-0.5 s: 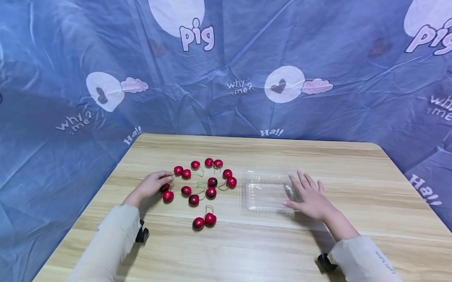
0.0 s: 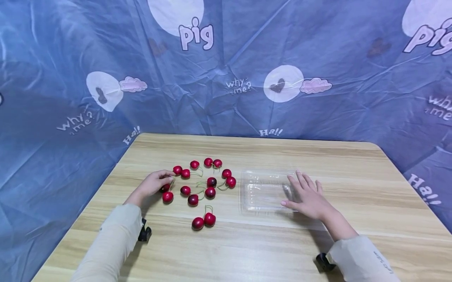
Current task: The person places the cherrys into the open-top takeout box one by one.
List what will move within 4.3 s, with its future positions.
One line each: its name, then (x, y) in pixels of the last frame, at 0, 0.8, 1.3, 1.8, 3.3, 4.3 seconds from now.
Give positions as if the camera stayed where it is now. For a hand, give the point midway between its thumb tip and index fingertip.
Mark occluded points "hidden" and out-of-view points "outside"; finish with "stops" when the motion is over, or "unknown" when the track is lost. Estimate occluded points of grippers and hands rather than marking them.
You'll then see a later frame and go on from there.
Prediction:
pair of red cherries: (167, 193) (171, 195) (169, 192) (169, 185) (201, 182) (233, 180)
left hand: (176, 177) (171, 182) (167, 181) (164, 175) (194, 170) (227, 168)

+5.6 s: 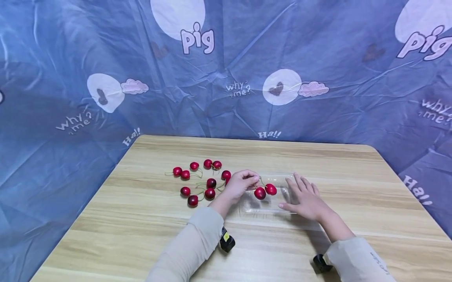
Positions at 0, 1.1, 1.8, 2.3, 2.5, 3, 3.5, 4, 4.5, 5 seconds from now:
pair of red cherries: (266, 191) (277, 199) (281, 203) stops
left hand: (264, 179) (278, 189) (277, 195) (278, 193) (277, 190) (274, 185) (257, 184) (233, 185) (218, 190) (213, 197)

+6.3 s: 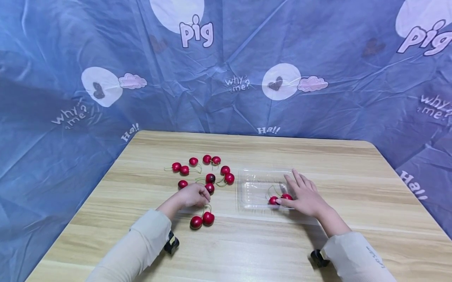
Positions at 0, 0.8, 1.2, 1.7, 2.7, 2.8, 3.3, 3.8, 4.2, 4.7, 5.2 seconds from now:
pair of red cherries: (202, 220) (203, 223) (210, 217) (219, 204) (238, 187) (240, 186) (249, 185) (260, 186) (268, 183) (274, 183) (274, 185)
left hand: (212, 204) (212, 206) (213, 200) (218, 188) (233, 173) (234, 172) (243, 172) (254, 172) (262, 170) (269, 173) (270, 176)

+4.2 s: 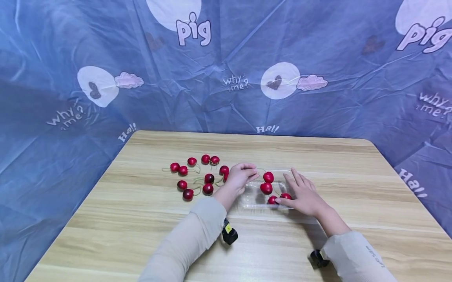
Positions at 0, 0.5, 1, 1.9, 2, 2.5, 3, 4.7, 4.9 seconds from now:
pair of red cherries: (268, 183) (273, 184) (274, 186) (281, 188) stops
left hand: (262, 170) (268, 173) (270, 176) (274, 187) (274, 187) (271, 186) (268, 181) (217, 180) (211, 179)

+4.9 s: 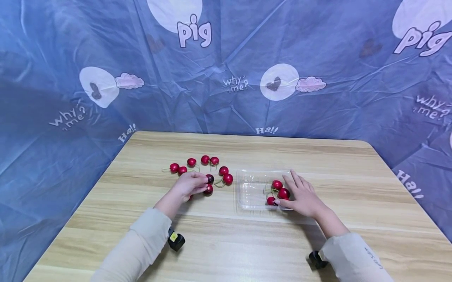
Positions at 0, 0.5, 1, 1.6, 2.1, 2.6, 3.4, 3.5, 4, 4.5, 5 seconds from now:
pair of red cherries: (209, 184) (209, 184) (209, 184) (209, 184) (209, 184) (209, 186) (210, 182) (211, 181) (219, 179) (234, 177) (250, 180)
left hand: (210, 180) (200, 178) (198, 175) (199, 177) (201, 177) (203, 177) (203, 172) (203, 172) (211, 169) (225, 168) (241, 171)

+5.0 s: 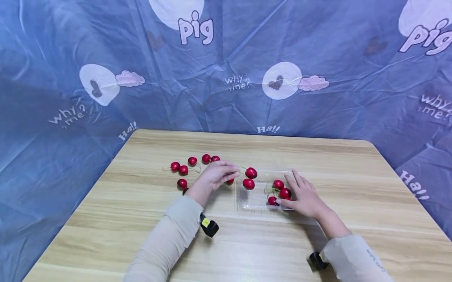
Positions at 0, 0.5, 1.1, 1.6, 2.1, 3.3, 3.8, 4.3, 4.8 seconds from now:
pair of red cherries: (250, 179) (261, 181) (268, 182) (265, 187) (266, 191) stops
left hand: (241, 169) (253, 172) (262, 174) (264, 178) (264, 182) (258, 179) (248, 175) (231, 171) (204, 167)

